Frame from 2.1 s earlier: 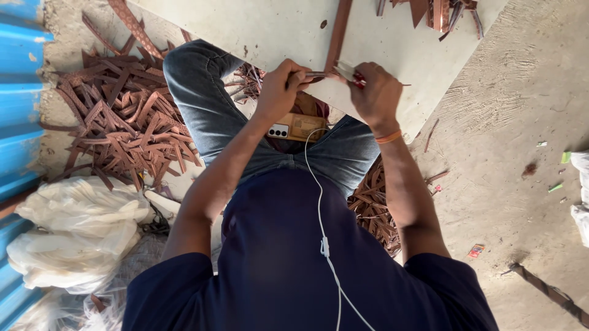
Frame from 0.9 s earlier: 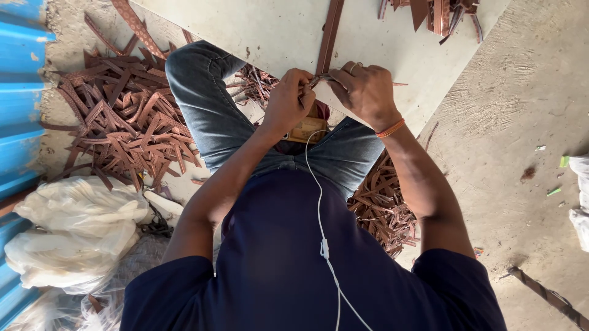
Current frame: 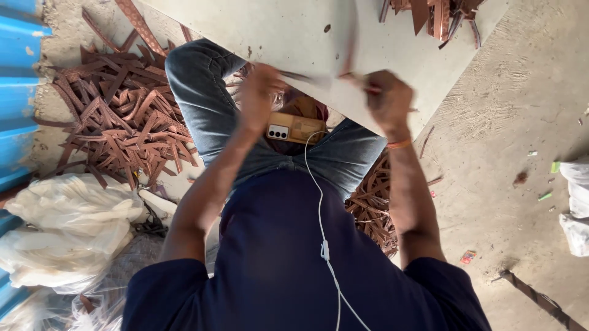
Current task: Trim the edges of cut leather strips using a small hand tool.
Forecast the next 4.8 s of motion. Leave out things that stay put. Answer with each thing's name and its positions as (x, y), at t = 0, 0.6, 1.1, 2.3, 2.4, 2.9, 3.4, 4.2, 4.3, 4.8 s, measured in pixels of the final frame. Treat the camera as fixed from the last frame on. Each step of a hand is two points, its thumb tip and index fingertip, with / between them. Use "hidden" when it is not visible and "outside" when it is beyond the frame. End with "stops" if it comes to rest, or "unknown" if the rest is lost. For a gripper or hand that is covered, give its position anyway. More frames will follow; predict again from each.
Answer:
red-handled thread snips: (370, 87) (391, 35) outside (356, 89) (364, 88) (365, 92) (374, 103) (358, 98) (355, 92) (376, 98)
V-shaped brown leather strap: (349, 59) (274, 68) hidden hidden hidden hidden hidden hidden hidden hidden
V-shaped brown leather strap: hidden hidden hidden (328, 69) (330, 70) (329, 76) (337, 87) (314, 83) (308, 78) (331, 86)
left hand: (269, 80)/(278, 76) (296, 110)/(288, 90) (293, 122)/(290, 110) (327, 87)/(323, 83) (323, 92)/(328, 76) (325, 94)/(326, 76) (330, 102)/(333, 85) (306, 102)/(308, 93) (295, 114)/(297, 108) (303, 131)/(302, 125)
right hand: (360, 82)/(364, 85) (287, 111)/(279, 94) outside (346, 88)/(354, 75) (354, 84)/(358, 77) (363, 91)/(366, 80) (371, 101)/(374, 92) (348, 86)/(350, 82) (346, 82)/(348, 81) (368, 84)/(367, 88)

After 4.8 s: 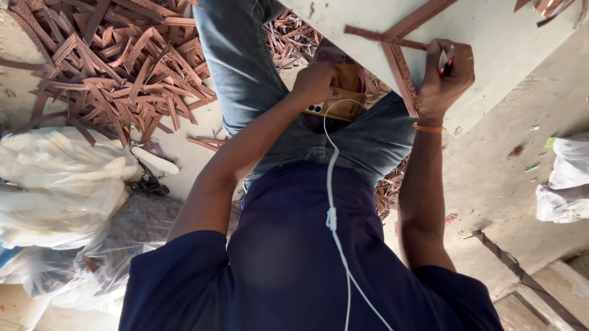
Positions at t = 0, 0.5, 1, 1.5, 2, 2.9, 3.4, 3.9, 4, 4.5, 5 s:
red-handled thread snips: (445, 63) (454, 53) (452, 49) (452, 48) (453, 48) (453, 48) (455, 50) (454, 51) (454, 51) (455, 48) (456, 46)
V-shaped brown leather strap: (389, 40) (399, 34) (402, 49) (403, 49) (404, 49) (405, 52) (408, 54) (408, 55) (408, 55) (408, 50) (408, 46)
left hand: (331, 88)/(330, 80) (336, 70)/(330, 72) (336, 78)/(334, 66) (337, 75)/(339, 62) (347, 70)/(352, 65) (337, 77)/(336, 73) (332, 75)/(331, 69) (342, 70)/(338, 70) (341, 59)/(338, 59) (359, 87)/(355, 86) outside/(527, 319)
right hand: (440, 42)/(436, 47) (446, 36)/(452, 35) (441, 34)/(453, 30) (439, 33)/(451, 40) (441, 33)/(450, 37) (443, 32)/(453, 43) (443, 31)/(452, 45) (443, 31)/(452, 50) (444, 31)/(452, 50) (444, 33)/(455, 44) (446, 28)/(454, 32)

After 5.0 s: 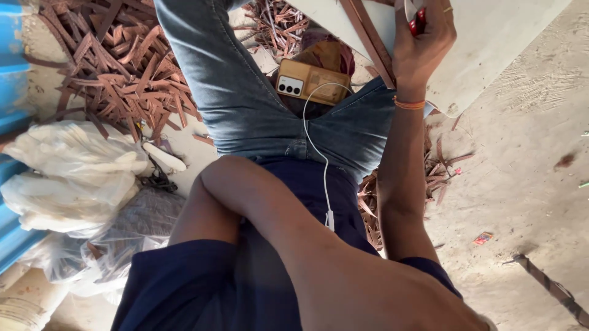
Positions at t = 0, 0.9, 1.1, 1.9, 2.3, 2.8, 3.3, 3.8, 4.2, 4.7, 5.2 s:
red-handled thread snips: (415, 18) (414, 17) (425, 17) (399, 31) (390, 30) (382, 24) (389, 27) (381, 25) (385, 34) (382, 23) (384, 25)
V-shaped brown leather strap: (363, 23) (356, 8) (357, 3) outside outside outside outside stops
left hand: outside/(427, 327) (354, 7)/outside (365, 12)/outside outside outside (367, 1)/outside outside (355, 31)/(361, 11) (360, 3)/(359, 2) outside (352, 2)/outside
right hand: outside/(411, 3) (397, 6)/(413, 3) (398, 10)/(409, 3) (378, 22)/(397, 15) (387, 25)/(393, 5) (379, 15)/(382, 7) (385, 22)/(392, 5) (376, 15)/(381, 8) (385, 28)/(387, 13) (381, 20)/(382, 9) (382, 22)/(387, 2)

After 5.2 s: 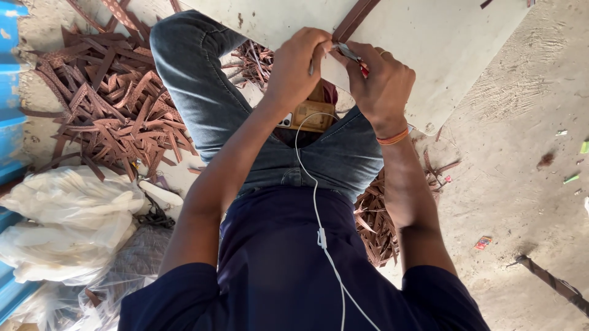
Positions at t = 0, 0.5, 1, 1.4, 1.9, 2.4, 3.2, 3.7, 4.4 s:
red-handled thread snips: (354, 59) (356, 62) (350, 58) (349, 56) (350, 54) (345, 57) (343, 57) stops
left hand: (324, 42)/(329, 40) (317, 34)/(324, 36) (318, 34)/(324, 39) (319, 47)/(319, 40) (309, 37)/(316, 39) (307, 30)/(309, 44) (302, 40)/(305, 42) (294, 31)/(302, 39) (305, 53)/(303, 52)
right hand: (352, 56)/(354, 40) (351, 55)/(353, 45) (341, 55)/(350, 52) (340, 53)/(352, 46) (343, 50)/(353, 48) (337, 54)/(347, 52) (333, 53)/(345, 48) (328, 54)/(339, 49) (328, 53)/(340, 46)

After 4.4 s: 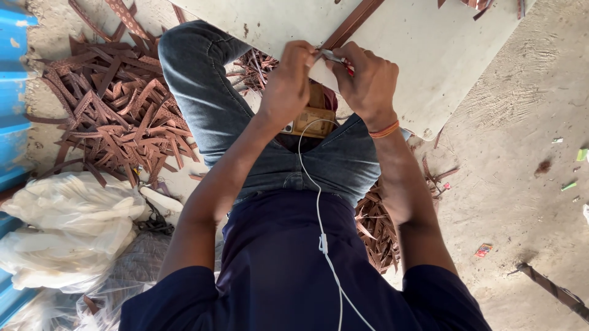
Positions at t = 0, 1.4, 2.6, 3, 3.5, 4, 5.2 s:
red-handled thread snips: (340, 61) hidden (388, 57) (394, 47) (356, 67) (368, 75) (357, 63)
left hand: (306, 60)/(305, 59) (280, 86)/(280, 81) (329, 56)/(330, 39) (331, 58)/(331, 47) (334, 61)/(334, 46) (337, 43)/(334, 45) (334, 44)/(333, 43)

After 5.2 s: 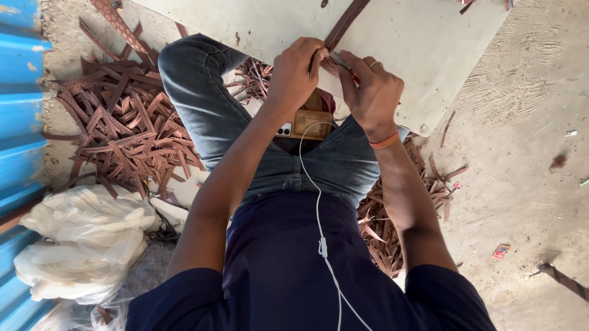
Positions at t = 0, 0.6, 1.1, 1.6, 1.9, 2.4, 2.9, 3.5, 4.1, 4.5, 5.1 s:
left hand: (324, 50)/(323, 49) (327, 63)/(326, 59) (320, 55)/(321, 53) (317, 55)/(318, 52) (318, 64)/(319, 59) (321, 78)/(323, 68) (313, 58)/(313, 54) (310, 52)/(313, 54) (309, 57)/(310, 55) (311, 55)/(306, 54) (309, 56)/(303, 55)
right hand: (344, 66)/(346, 53) (341, 63)/(342, 54) (340, 71)/(344, 62) (342, 69)/(345, 57) (339, 67)/(341, 56) (333, 65)/(339, 56) (339, 73)/(345, 64) (338, 70)/(343, 64) (334, 65)/(339, 63) (328, 69)/(337, 63) (328, 63)/(337, 60)

